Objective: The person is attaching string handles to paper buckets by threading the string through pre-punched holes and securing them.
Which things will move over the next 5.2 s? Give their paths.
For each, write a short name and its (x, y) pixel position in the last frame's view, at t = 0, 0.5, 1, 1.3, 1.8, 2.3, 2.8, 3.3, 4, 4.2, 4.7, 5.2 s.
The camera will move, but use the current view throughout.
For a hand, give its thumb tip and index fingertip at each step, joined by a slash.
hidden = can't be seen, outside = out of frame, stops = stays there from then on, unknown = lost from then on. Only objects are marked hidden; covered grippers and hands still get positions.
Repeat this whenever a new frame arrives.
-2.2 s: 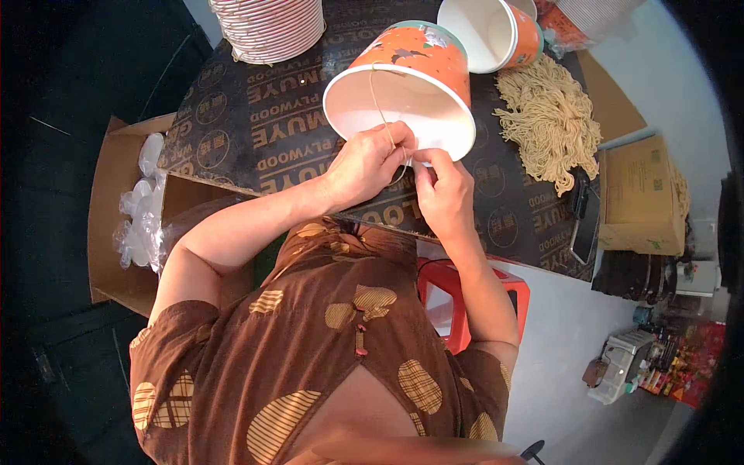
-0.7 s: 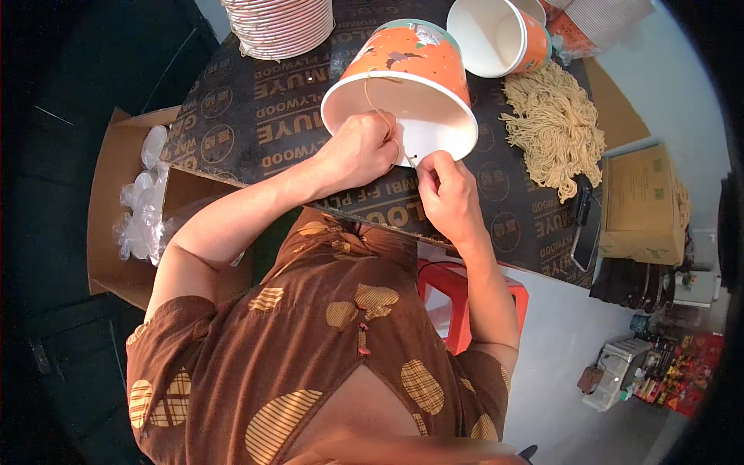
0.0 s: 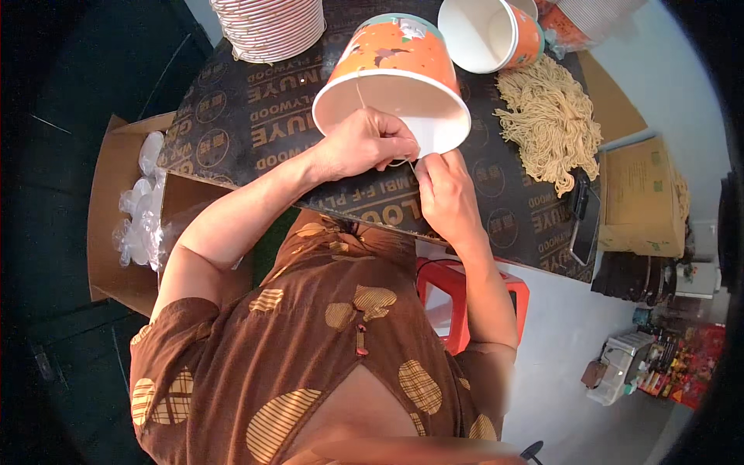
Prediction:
orange paper bucket: (393, 84) (388, 86) (390, 82) (384, 77) (386, 81) (380, 80) (384, 81) (392, 81) (387, 80) (385, 80) (406, 87) (420, 87)
beige string: (366, 110) (371, 109) (373, 118) (389, 128) (400, 151) (406, 152) (410, 149) (387, 137) (413, 135) (413, 145) (371, 88) (395, 101)
left hand: (413, 149)/(411, 158) (409, 142)/(403, 154) (402, 140)/(369, 158) (395, 96)/(411, 102) (381, 140)/(389, 128) (391, 147)/(390, 146) (404, 140)/(403, 138) (382, 153)/(382, 149) (415, 131)/(411, 139) (416, 127)/(413, 135) (417, 134)/(410, 140) (413, 149)/(411, 152)
right hand: (422, 172)/(425, 164) (429, 165)/(430, 159) (430, 166)/(432, 165) (429, 166)/(431, 164) (429, 166)/(431, 165) (425, 171)/(429, 169) (415, 160)/(421, 138) (419, 150)/(420, 152) (417, 161)/(419, 153) (421, 167)/(426, 159) (420, 176)/(424, 173) (428, 164)/(431, 156)

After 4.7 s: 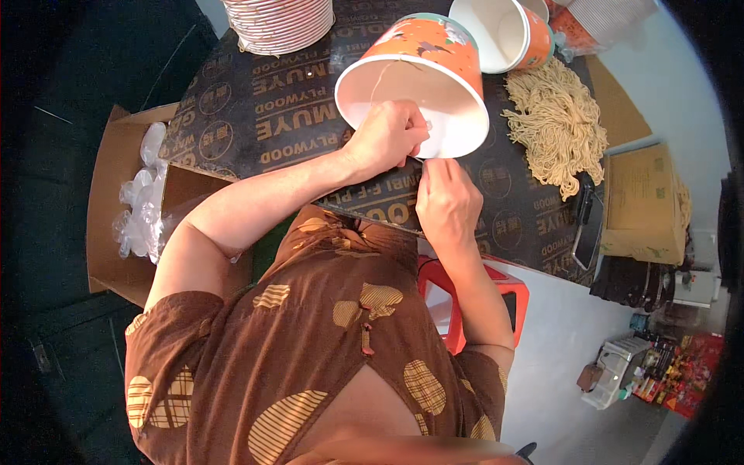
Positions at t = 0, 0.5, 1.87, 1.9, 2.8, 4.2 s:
orange paper bucket: (415, 84) (429, 84) (429, 85) (431, 85) (431, 84) (399, 76)
beige string: (379, 84) (403, 98) (420, 80) (422, 79) (415, 109) (391, 100)
left hand: (424, 132)/(417, 138) (419, 147)/(418, 150) (407, 140)/(414, 141) (407, 141)/(414, 140) (402, 149)/(401, 150) (392, 142)/(391, 145)
right hand: (426, 174)/(430, 172) (435, 162)/(438, 155) (420, 158)/(423, 146) (420, 157)/(424, 146) (415, 157)/(421, 154) (433, 162)/(439, 156)

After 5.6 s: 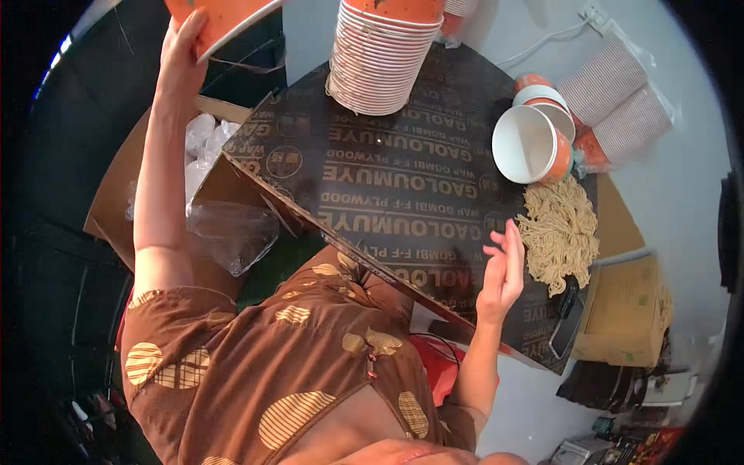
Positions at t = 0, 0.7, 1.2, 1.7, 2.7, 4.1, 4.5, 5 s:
orange paper bucket: (223, 19) outside outside outside outside hidden hidden hidden
orange paper bucket: (527, 144) (527, 144) (527, 144) (527, 144) (523, 151) (514, 154) (529, 156) (503, 175)
orange paper bucket: (561, 157) (561, 157) (561, 157) (561, 157) (561, 162) (540, 119) (565, 122) (553, 143)
left hand: (193, 15)/(201, 1) outside outside (449, 11)/outside (522, 114)/(517, 104) (490, 112)/(516, 108) (494, 129)/(526, 115) (472, 134)/(503, 124)
right hand: (496, 256)/(510, 226) (500, 264)/(507, 244) (500, 266)/(503, 245) (496, 263)/(497, 247) (487, 263)/(488, 253) (501, 231)/(508, 217) (536, 219)/(520, 219) (543, 213)/(522, 205)

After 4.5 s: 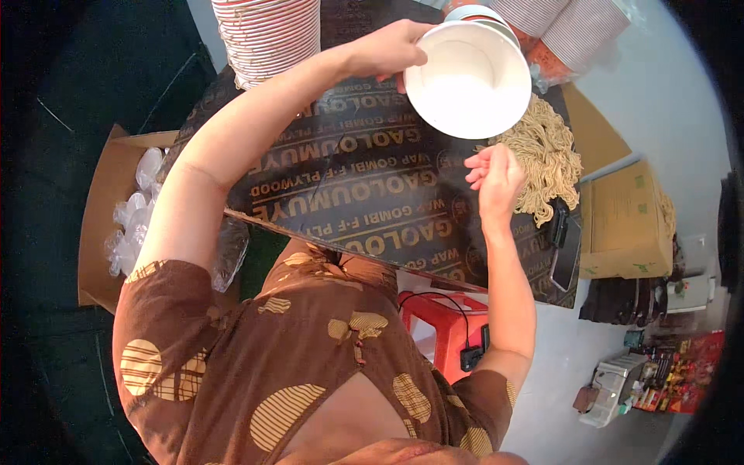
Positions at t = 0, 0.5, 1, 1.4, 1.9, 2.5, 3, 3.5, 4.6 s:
orange paper bucket: (467, 79) (443, 108) (426, 128) (380, 130) (366, 98) (378, 105) (383, 104) (379, 103) (351, 90)
orange paper bucket: (484, 23) (469, 47) (451, 73) (463, 90) (422, 50) stops
beige string: hidden hidden hidden hidden hidden hidden hidden (437, 184) (463, 193)
left hand: (415, 61)/(449, 36) (391, 74)/(426, 53) (368, 100)/(429, 77) (306, 108)/(336, 63) (308, 118)/(309, 72) (327, 138)/(312, 95) (335, 140)/(320, 97) (332, 136)/(328, 104) (335, 139)/(352, 149)
right hand: (496, 145)/(478, 150) (500, 137)/(476, 133) (468, 132)/(481, 122) (493, 130)/(488, 132) (513, 114)/(509, 109) (487, 154)/(484, 148) (479, 149)/(478, 147) (446, 174)/(445, 162) (399, 201)/(403, 197)

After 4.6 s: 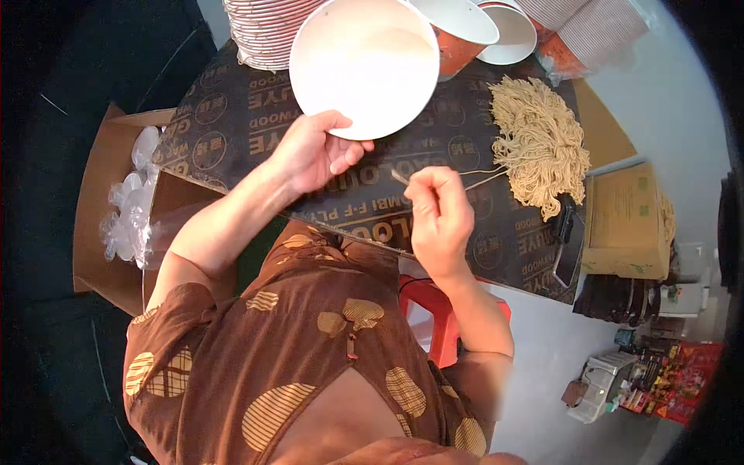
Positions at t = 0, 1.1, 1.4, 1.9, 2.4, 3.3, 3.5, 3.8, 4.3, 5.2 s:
orange paper bucket: (364, 67) (375, 81) (371, 85) (377, 98) (357, 102) (363, 104) (367, 103) (374, 101) stops
beige string: (479, 184) (490, 175) (483, 178) (482, 180) (475, 180) (480, 181) (480, 183) (485, 180) (361, 241) (362, 212)
left hand: (345, 118)/(362, 129) (356, 138)/(378, 148) (357, 138)/(374, 138) (382, 208)/(370, 232) (374, 158)/(372, 152) (394, 163)/(386, 170) (397, 159)/(392, 169) (394, 173)/(393, 168) (386, 168)/(389, 170) (384, 166)/(384, 169)
right hand: (411, 187)/(416, 183) (417, 154)/(433, 137) (414, 153)/(426, 138) (411, 147)/(429, 135) (398, 155)/(417, 139) (407, 157)/(412, 172) (403, 167)/(409, 177) (412, 167)/(415, 170) (403, 207)/(418, 211) (400, 168)/(403, 166)

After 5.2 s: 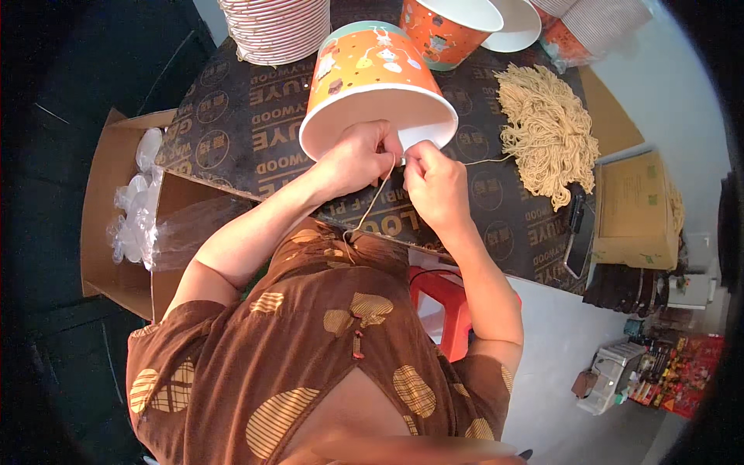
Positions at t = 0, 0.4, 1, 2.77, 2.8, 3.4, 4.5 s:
left hand: (392, 158)/(392, 161) (391, 156)/(391, 156) (391, 158)/(393, 152) (377, 148)/(371, 150) (379, 151)/(371, 153) (390, 164)/(386, 163) (394, 173)/(393, 164)
right hand: (409, 160)/(412, 158) (403, 171)/(409, 167) (406, 156)/(407, 145) (406, 184)/(407, 167) (406, 184)/(407, 167) (405, 180)/(408, 174) (413, 165)/(420, 151)

